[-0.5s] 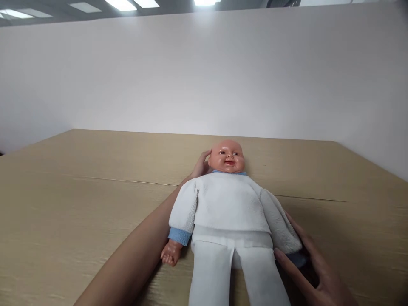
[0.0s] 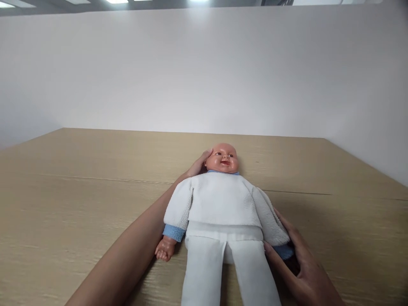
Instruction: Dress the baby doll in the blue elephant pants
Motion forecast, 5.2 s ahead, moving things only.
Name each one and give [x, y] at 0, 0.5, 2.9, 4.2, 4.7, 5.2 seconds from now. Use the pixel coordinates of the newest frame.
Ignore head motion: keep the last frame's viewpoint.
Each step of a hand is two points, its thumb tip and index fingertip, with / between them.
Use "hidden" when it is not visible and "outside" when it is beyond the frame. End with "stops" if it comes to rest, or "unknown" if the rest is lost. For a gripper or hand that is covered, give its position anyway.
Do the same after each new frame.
right hand: [267, 244]/[274, 213] [264, 243]/[271, 212] outside unknown

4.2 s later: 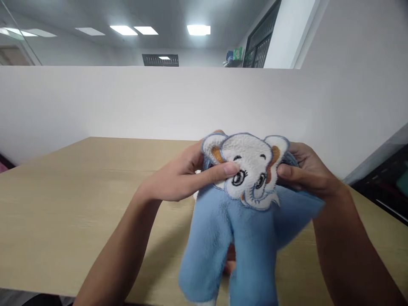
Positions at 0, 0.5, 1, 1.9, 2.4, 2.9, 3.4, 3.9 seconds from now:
blue elephant pants: [239, 217] [216, 192] [222, 193] [222, 205] [229, 202] [224, 189] [219, 247] [215, 237]
left hand: [236, 171]/[228, 164] [226, 153]/[221, 152] [226, 168]/[227, 165] [204, 180]/[200, 181] [205, 184]/[201, 187] [207, 194]/[224, 177] [209, 248]/[207, 230] [204, 229]/[205, 220]
right hand: [277, 168]/[272, 173] [250, 192]/[237, 178] [242, 209]/[229, 193] [242, 228]/[219, 210] [250, 219]/[219, 208] [235, 188]/[219, 188] [224, 247]/[221, 238] [216, 235]/[216, 222]

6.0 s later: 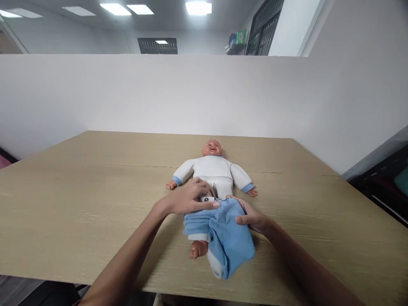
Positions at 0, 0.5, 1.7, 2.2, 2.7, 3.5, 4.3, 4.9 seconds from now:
blue elephant pants: [220, 229] [222, 227] [226, 223] [227, 221] [225, 218] [231, 246] [224, 228] [216, 221]
left hand: [218, 207]/[216, 204] [223, 217]/[224, 190] [214, 228]/[226, 223] [222, 224]/[231, 219] [227, 213]/[228, 209] [231, 245]/[232, 216] [223, 233]/[228, 212] [210, 216]/[207, 207]
right hand: [236, 221]/[224, 205] [240, 220]/[229, 214] [245, 212]/[233, 210] [260, 233]/[232, 222] [242, 216]/[235, 208] [252, 253]/[255, 243] [242, 234]/[242, 214] [236, 215]/[237, 214]

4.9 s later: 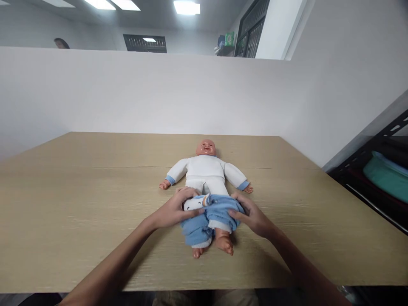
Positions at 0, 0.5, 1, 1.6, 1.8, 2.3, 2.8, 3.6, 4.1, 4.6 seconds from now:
blue elephant pants: [210, 217] [207, 210] [204, 198] stops
left hand: [205, 212]/[202, 204] [189, 203]/[193, 201] [190, 172]/[191, 175] [188, 176]/[191, 179] [189, 175]/[194, 174] [188, 173]/[188, 175] [186, 176]/[188, 179] [187, 180]/[189, 181] [187, 178]/[189, 180] [186, 171]/[186, 173]
right hand: [229, 210]/[230, 208] [227, 192]/[222, 193] [227, 173]/[225, 174] [225, 176]/[221, 175] [224, 176]/[221, 172] [225, 172]/[226, 175] [227, 175]/[223, 175] [226, 185]/[221, 182] [223, 176]/[218, 177] [228, 176]/[228, 177]

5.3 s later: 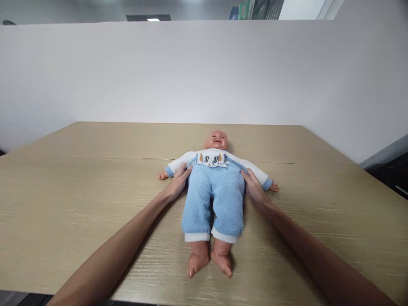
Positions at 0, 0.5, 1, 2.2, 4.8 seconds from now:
blue elephant pants: [214, 191] [215, 190] [216, 195] [221, 198] [217, 200]
left hand: [194, 167]/[197, 167] [193, 163]/[198, 163] [193, 164]/[193, 168] [198, 176]/[199, 170] [201, 155]/[200, 156]
right hand: [241, 170]/[237, 169] [243, 168]/[239, 165] [243, 170]/[242, 175] [196, 154]/[190, 148] [214, 152]/[213, 152]

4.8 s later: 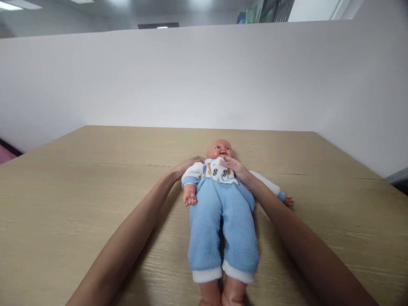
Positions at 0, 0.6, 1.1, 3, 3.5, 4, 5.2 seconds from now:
left hand: [205, 163]/[205, 164] [199, 170]/[201, 166] [198, 170]/[199, 166] [239, 170]/[234, 172] [235, 163]/[230, 165] [235, 167]/[233, 164] [249, 182]/[244, 182]
right hand: [219, 161]/[218, 161] [220, 163]/[220, 163] [262, 196]/[266, 180] [255, 173]/[253, 176] unknown

